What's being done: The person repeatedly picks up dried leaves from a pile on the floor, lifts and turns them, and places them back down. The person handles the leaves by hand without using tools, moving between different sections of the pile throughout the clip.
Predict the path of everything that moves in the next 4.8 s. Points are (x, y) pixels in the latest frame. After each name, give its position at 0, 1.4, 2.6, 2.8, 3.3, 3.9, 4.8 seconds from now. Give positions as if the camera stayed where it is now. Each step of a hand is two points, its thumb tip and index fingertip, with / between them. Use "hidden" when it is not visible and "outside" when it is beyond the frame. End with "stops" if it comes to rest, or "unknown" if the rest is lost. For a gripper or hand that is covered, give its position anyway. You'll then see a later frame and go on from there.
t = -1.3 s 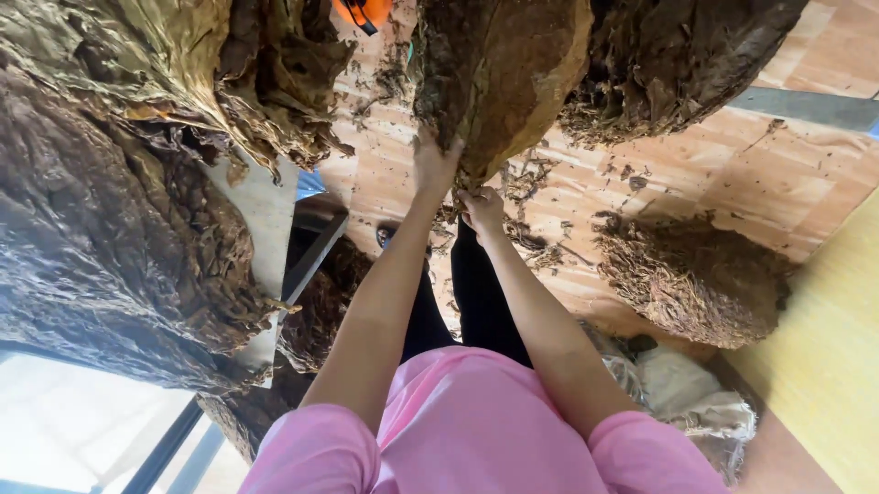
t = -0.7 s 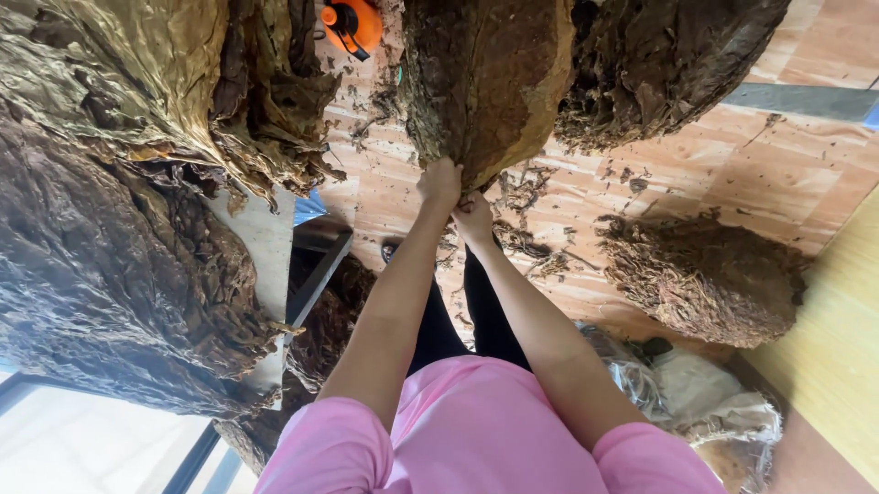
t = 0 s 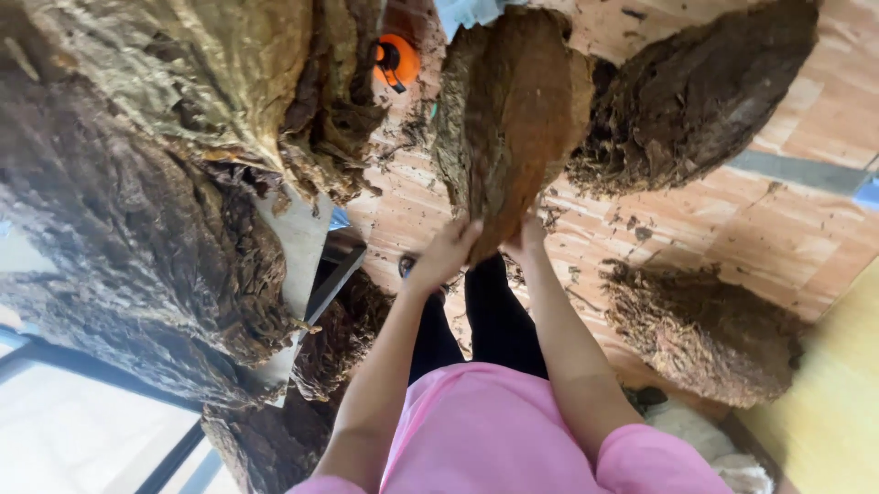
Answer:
reddish-brown dried tobacco leaf: (515, 126) outside (94, 218) stops
tan dried tobacco leaf: hidden (485, 135) (485, 135) (485, 135) (503, 136) (510, 136) (480, 164)
left hand: (487, 228)/(483, 234) (103, 417)/(86, 397) (120, 321)/(76, 315) (160, 263)/(99, 255) (249, 321)/(209, 311) (348, 346)/(340, 329) (442, 289)/(422, 253)
right hand: (510, 203)/(507, 203) outside (284, 250)/(276, 217) (381, 262)/(378, 246) (469, 228)/(470, 222) (497, 210)/(492, 211) (533, 240)/(504, 246)

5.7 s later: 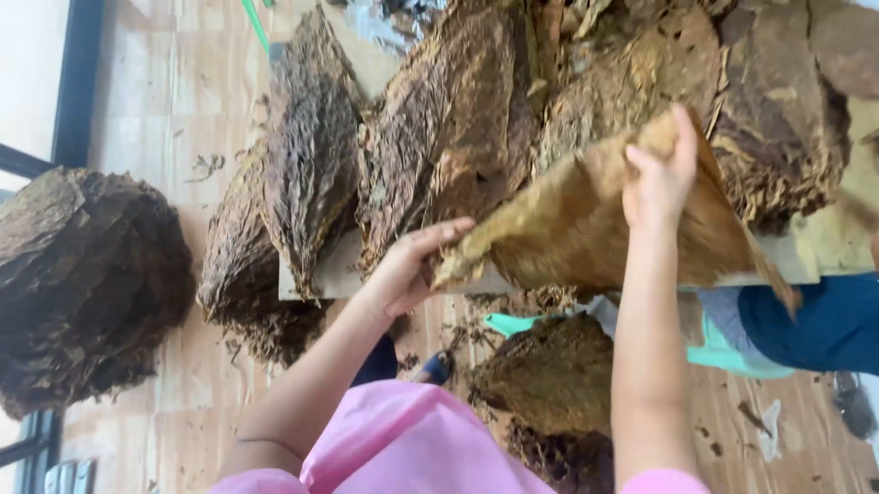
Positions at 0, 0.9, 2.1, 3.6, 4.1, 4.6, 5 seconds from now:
tan dried tobacco leaf: (604, 213) (455, 110) (444, 148) (444, 148) (444, 148) hidden hidden
tan dried tobacco leaf: (549, 373) (549, 373) (565, 385) (612, 357) (522, 61) (456, 84) (459, 109)
left hand: (456, 238)/(475, 225) (385, 232)/(393, 199) (305, 378)/(305, 357) (473, 336)/(493, 321) (386, 157)/(392, 114) (381, 219)/(382, 177) (386, 245)/(389, 199)
right hand: (641, 149)/(694, 105) (508, 149)/(537, 117) (450, 358)/(461, 359) (650, 318)/(688, 312) (606, 8)/outside (503, 132)/(535, 100) (473, 172)/(502, 157)

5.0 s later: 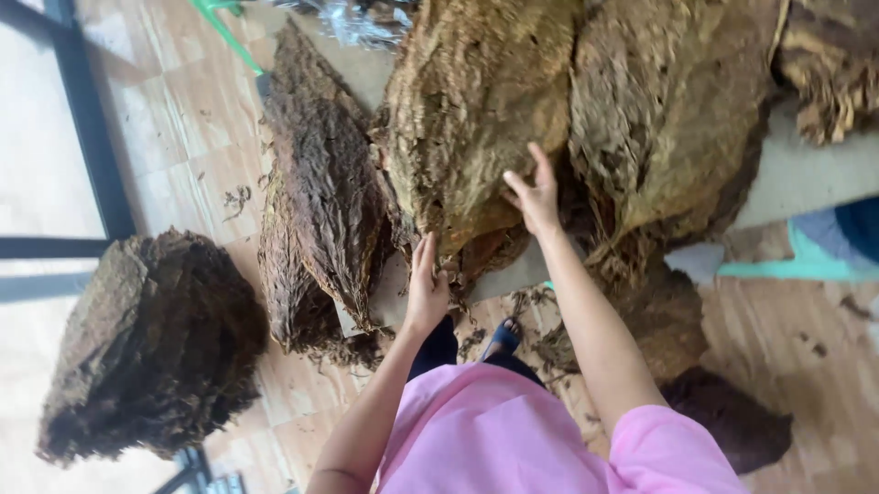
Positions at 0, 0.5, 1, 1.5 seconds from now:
tan dried tobacco leaf: (478, 110) (474, 133) stops
left hand: (440, 274)/(431, 229) (471, 257)/(458, 213) (460, 249)/(444, 209) (463, 246)/(447, 202)
right hand: (507, 168)/(534, 141) (511, 339)/(513, 331) (527, 336)/(524, 343) (552, 332)/(550, 334)

